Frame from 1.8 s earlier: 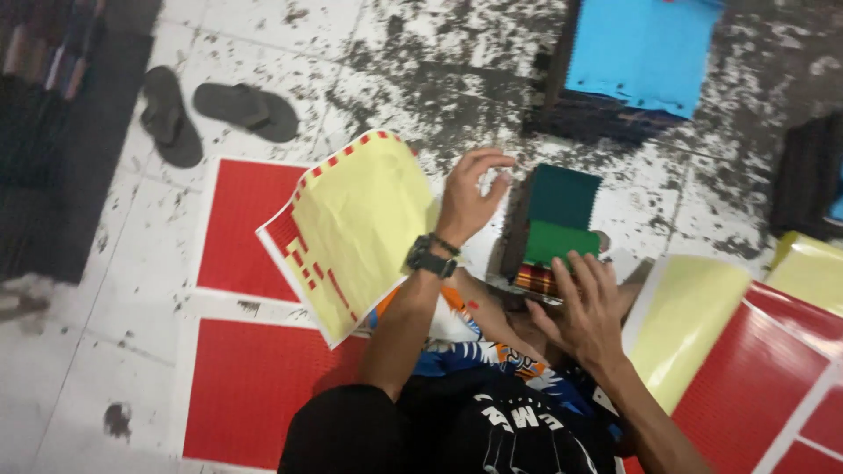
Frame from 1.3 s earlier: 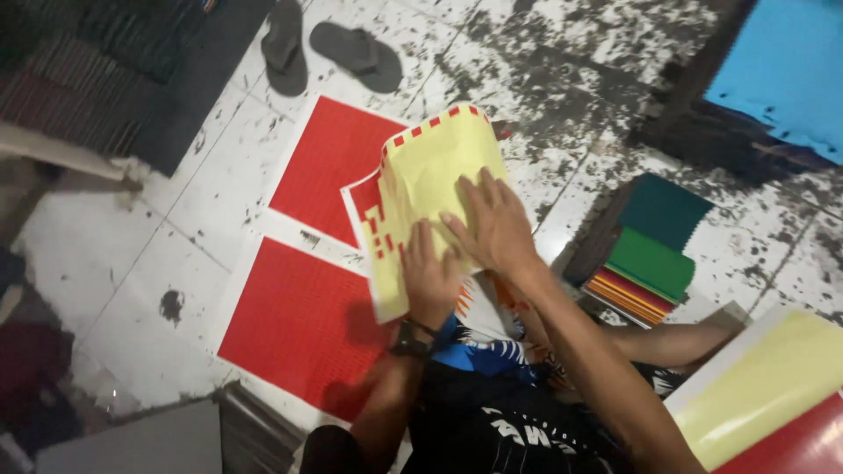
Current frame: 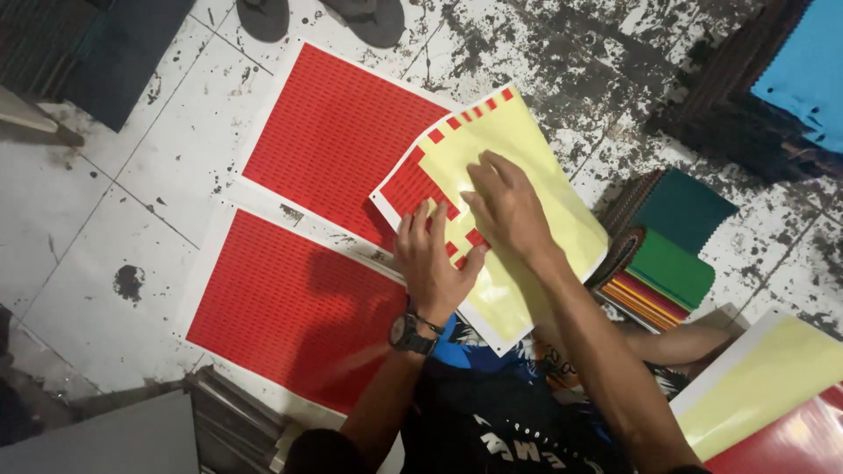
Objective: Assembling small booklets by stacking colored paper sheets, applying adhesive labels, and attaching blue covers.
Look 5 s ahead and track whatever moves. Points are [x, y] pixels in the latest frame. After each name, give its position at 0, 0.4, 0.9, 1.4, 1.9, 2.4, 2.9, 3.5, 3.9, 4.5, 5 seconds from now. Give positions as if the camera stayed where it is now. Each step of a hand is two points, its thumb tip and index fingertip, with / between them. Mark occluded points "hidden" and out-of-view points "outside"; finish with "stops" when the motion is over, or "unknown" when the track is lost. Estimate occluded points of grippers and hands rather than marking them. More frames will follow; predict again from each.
yellow backing sheet with red labels: [494, 211] [503, 196] [505, 185] [503, 189] [520, 177] [517, 181] [521, 177] [524, 175] stops
left hand: [481, 246]/[447, 200] [481, 256]/[471, 221] [459, 236]/[413, 189] [469, 245]/[436, 197] [465, 236]/[423, 187] [462, 221]/[437, 182] [467, 202]/[456, 180] [472, 205]/[464, 180] [471, 203]/[465, 179] [467, 188]/[466, 181] [464, 183]/[466, 179]
right hand: [464, 194]/[471, 168] [467, 195]/[462, 177] [489, 180]/[503, 149] [481, 184]/[477, 169] [464, 196]/[472, 178] [461, 196]/[469, 179] [465, 193]/[464, 187] [469, 192]/[465, 183] [470, 196]/[467, 174] [473, 194]/[472, 178] [469, 186]/[467, 180]

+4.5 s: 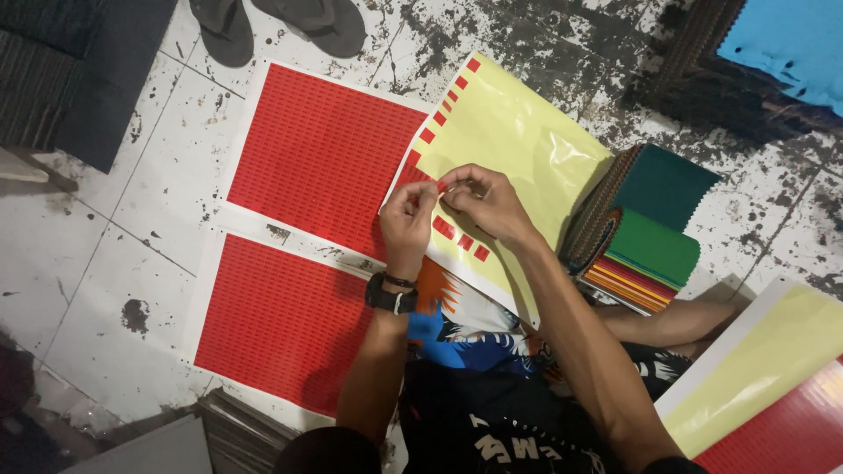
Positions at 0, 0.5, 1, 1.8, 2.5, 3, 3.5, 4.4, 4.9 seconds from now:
left hand: [435, 192]/[435, 185] [431, 188]/[433, 183] [439, 205]/[414, 180] [435, 202]/[414, 177] [427, 207]/[384, 171] [425, 203]/[373, 172] [425, 199]/[377, 175] [410, 201]/[366, 160] [421, 207]/[368, 166]
right hand: [443, 198]/[441, 182] [438, 190]/[436, 184] [455, 178]/[453, 172] [427, 190]/[429, 185] [428, 193]/[431, 181] [429, 198]/[430, 193] [423, 191]/[427, 179] [416, 192]/[424, 179] [414, 190]/[417, 187]

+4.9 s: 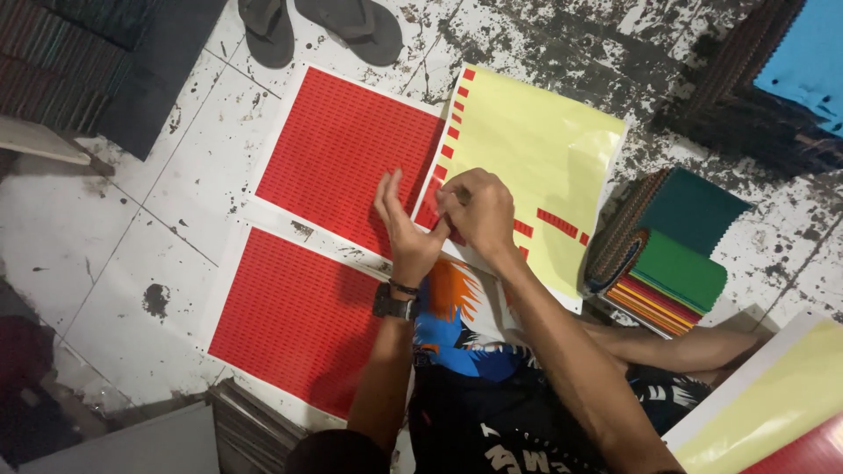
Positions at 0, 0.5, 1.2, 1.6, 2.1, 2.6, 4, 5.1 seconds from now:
small red label: hidden hidden hidden hidden [497, 206] [723, 221] [677, 189] hidden
left hand: [449, 214]/[402, 170] [400, 176]/[372, 163] [437, 224]/[389, 185] [364, 194]/[357, 179] [461, 157]/[489, 145] [716, 188]/[713, 220] [652, 202]/[670, 188] [662, 197]/[710, 165]
right hand: [442, 197]/[446, 194] [433, 200]/[449, 176] [442, 191]/[439, 194] [412, 234]/[418, 227] [507, 206]/[513, 189] [737, 232]/[732, 225] [674, 198]/[669, 201] [700, 213]/[700, 197]

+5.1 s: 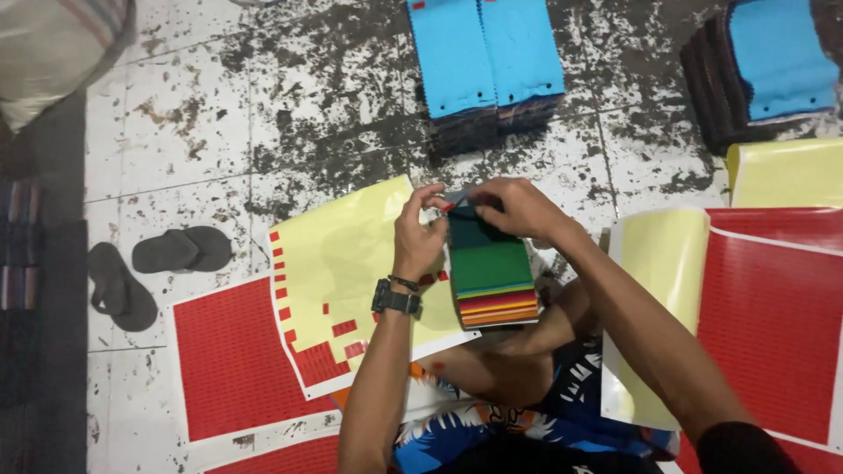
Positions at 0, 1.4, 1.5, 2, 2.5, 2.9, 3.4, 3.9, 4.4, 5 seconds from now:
small red label: hidden hidden hidden hidden hidden hidden hidden hidden [426, 204] [453, 206]
left hand: [440, 225]/[443, 187] [438, 219]/[452, 206] [440, 217]/[452, 207] [426, 222]/[440, 195] [434, 211]/[439, 177] [437, 209]/[436, 180] [442, 209]/[447, 202] [442, 217]/[449, 210] [417, 213]/[411, 182] [443, 211]/[437, 182]
right hand: [478, 213]/[472, 201] [463, 207]/[469, 210] [462, 208]/[473, 207] [468, 193]/[473, 199] [465, 213]/[461, 209] [469, 211]/[468, 209] [464, 203]/[467, 204] [474, 196]/[475, 185] [480, 223]/[482, 218] [465, 213]/[465, 213]

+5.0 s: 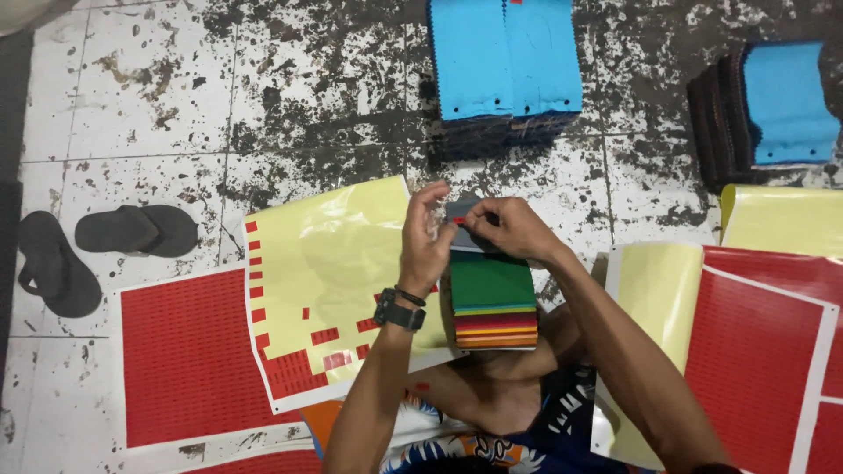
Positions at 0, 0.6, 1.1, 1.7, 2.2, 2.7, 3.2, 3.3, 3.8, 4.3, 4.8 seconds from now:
small red label: hidden hidden hidden hidden [463, 235] [460, 213] [460, 212] [461, 212] hidden hidden hidden
left hand: [447, 224]/[443, 192] [453, 229]/[455, 218] [448, 230]/[451, 211] [436, 189]/[448, 177] [444, 188]/[452, 179] [451, 231]/[451, 229] [450, 233]/[455, 219] [450, 229]/[455, 219] [435, 193]/[443, 187] [449, 216]/[454, 212] [424, 186]/[449, 183]
right hand: [467, 227]/[465, 227] [468, 217]/[473, 220] [481, 214]/[483, 214] [480, 226]/[472, 212] [475, 237]/[471, 233] [466, 218]/[463, 217] [486, 213]/[481, 193] [480, 214]/[478, 207] [478, 214]/[478, 205] [481, 212]/[487, 213] [477, 257]/[476, 252]

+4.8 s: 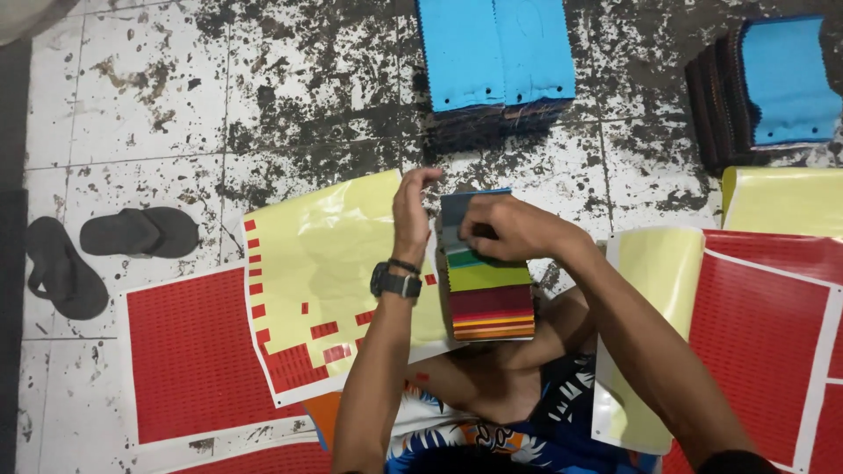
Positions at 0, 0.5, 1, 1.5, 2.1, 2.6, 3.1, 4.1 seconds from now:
small red label: hidden [450, 227] [452, 215] [448, 205] [449, 204] hidden hidden hidden
left hand: [416, 176]/[441, 173] [435, 171]/[462, 168] [423, 184]/[428, 184] [445, 222]/[444, 209] [439, 217]/[441, 207] [447, 231]/[456, 222] [451, 243]/[451, 213] [431, 268]/[433, 260]
right hand: [471, 245]/[470, 240] [456, 234]/[454, 232] [464, 220]/[461, 220] [466, 206]/[468, 210] [479, 199]/[483, 202] [484, 249]/[486, 235] [481, 236]/[477, 217] [484, 222]/[475, 209]

